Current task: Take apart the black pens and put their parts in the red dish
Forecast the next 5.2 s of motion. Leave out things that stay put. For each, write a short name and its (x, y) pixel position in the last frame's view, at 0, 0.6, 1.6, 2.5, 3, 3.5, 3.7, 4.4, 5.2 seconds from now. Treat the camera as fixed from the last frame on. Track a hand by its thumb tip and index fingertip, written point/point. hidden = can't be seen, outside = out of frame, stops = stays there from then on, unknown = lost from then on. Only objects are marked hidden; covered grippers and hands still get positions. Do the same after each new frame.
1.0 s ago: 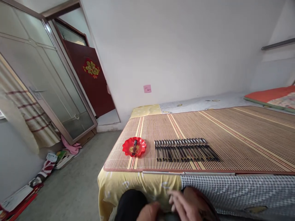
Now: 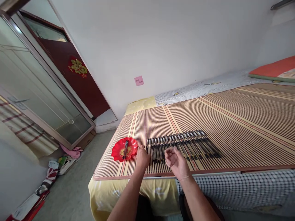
black pen barrel: (148, 153) (147, 156) (144, 142) (145, 143) (145, 144) (146, 148) (146, 146) (148, 144) (149, 145)
left hand: (147, 155)/(145, 148) (151, 149)/(148, 150) (144, 142)/(146, 141) (147, 143)/(148, 139) (146, 144)/(149, 139) (148, 147)/(151, 143) (147, 145)/(150, 142) stops
right hand: (174, 147)/(167, 152) (168, 149)/(166, 152) (161, 122)/(162, 123) (165, 121)/(164, 122) (163, 120)/(162, 121) (165, 121)/(164, 121) (158, 125)/(157, 124) (151, 130)/(149, 129) (152, 130)/(150, 131)

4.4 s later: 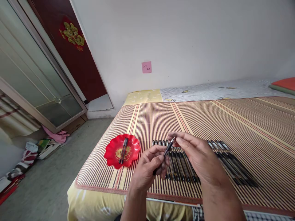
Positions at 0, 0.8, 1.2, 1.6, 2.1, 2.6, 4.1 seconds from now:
black pen barrel: (164, 156) (165, 157) (165, 158) (165, 158) (165, 158) (165, 158) (136, 149)
pen cap with black clip: (153, 143) (153, 143) (153, 143) (153, 143) (153, 143) (153, 143) (150, 150)
left hand: (165, 155)/(168, 150) (167, 157)/(169, 151) (167, 157)/(169, 151) (167, 157)/(170, 151) (167, 156)/(170, 152) (166, 155)/(169, 152) (138, 142)/(137, 142)
right hand: (175, 137)/(168, 133) (175, 137)/(168, 136) (176, 136)/(169, 137) (175, 136)/(169, 138) (175, 138)/(169, 138) (173, 139)/(167, 139) (152, 155)/(150, 158)

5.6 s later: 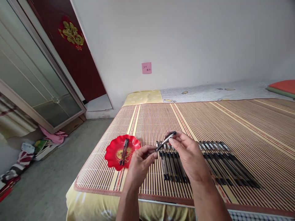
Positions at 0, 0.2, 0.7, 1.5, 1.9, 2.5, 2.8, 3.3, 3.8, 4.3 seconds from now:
black pen barrel: (158, 149) (156, 150) (156, 152) (123, 149) (123, 149) (123, 149) (123, 149) (123, 152) stops
pen cap with black clip: (170, 136) (165, 139) (163, 142) (125, 141) stops
left hand: (160, 153)/(159, 150) (160, 152)/(158, 148) (160, 152)/(156, 152) (124, 147)/(124, 149) (121, 149)/(121, 148) (120, 150)/(121, 145) (120, 148)/(119, 144) (155, 151)/(154, 145) (161, 159)/(156, 151) (159, 161)/(156, 154)
right hand: (169, 138)/(166, 133) (164, 141)/(162, 138) (160, 142)/(162, 143) (155, 148)/(153, 146) (155, 148)/(153, 146) (162, 145)/(160, 144) (169, 140)/(167, 140) (182, 134)/(178, 134) stops

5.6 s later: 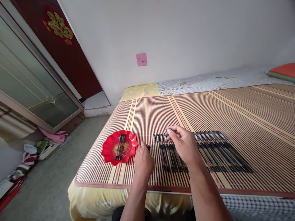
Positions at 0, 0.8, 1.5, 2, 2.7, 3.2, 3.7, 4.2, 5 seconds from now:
black pen barrel: (149, 149) (150, 150) (150, 149) (152, 147) (154, 149) (154, 154) (158, 158) stops
thin pen ink refill: hidden hidden (160, 145) (171, 132) (171, 134) hidden hidden hidden hidden
left hand: (146, 155)/(147, 147) (152, 146)/(152, 145) (153, 145)/(153, 143) (156, 146)/(157, 144) (158, 149)/(160, 147) (158, 148)/(161, 147) (162, 151)/(164, 151) (162, 151)/(162, 151) (161, 151)/(161, 150)
right hand: (168, 129)/(164, 130) (164, 131)/(161, 133) (169, 128)/(167, 130) (189, 121)/(185, 122) (180, 124)/(175, 123) (167, 130)/(160, 128) (163, 135)/(162, 139) (164, 132)/(160, 136) (162, 133)/(158, 136)

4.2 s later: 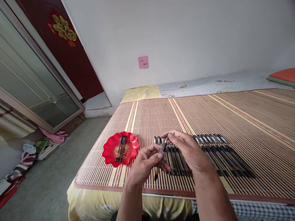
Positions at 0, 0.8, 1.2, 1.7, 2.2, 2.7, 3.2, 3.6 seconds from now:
black pen barrel: (160, 160) (159, 160) (160, 162) (133, 151) (135, 151) (139, 150) (145, 148) (154, 148)
pen cap with black clip: (156, 140) (156, 140) (156, 140) (156, 140) (150, 150) (150, 151) (167, 131) (166, 131)
left hand: (164, 153)/(164, 153) (163, 153)/(163, 153) (166, 155)/(162, 153) (136, 142)/(134, 141) (139, 143)/(137, 142) (143, 144)/(143, 142) (150, 148)/(150, 146) (157, 150)/(157, 148)
right hand: (166, 135)/(162, 138) (165, 135)/(160, 138) (163, 138)/(161, 141) (166, 143)/(157, 137) (154, 151)/(151, 154) (154, 152)/(151, 152) (167, 131)/(169, 127) (167, 131)/(166, 125)

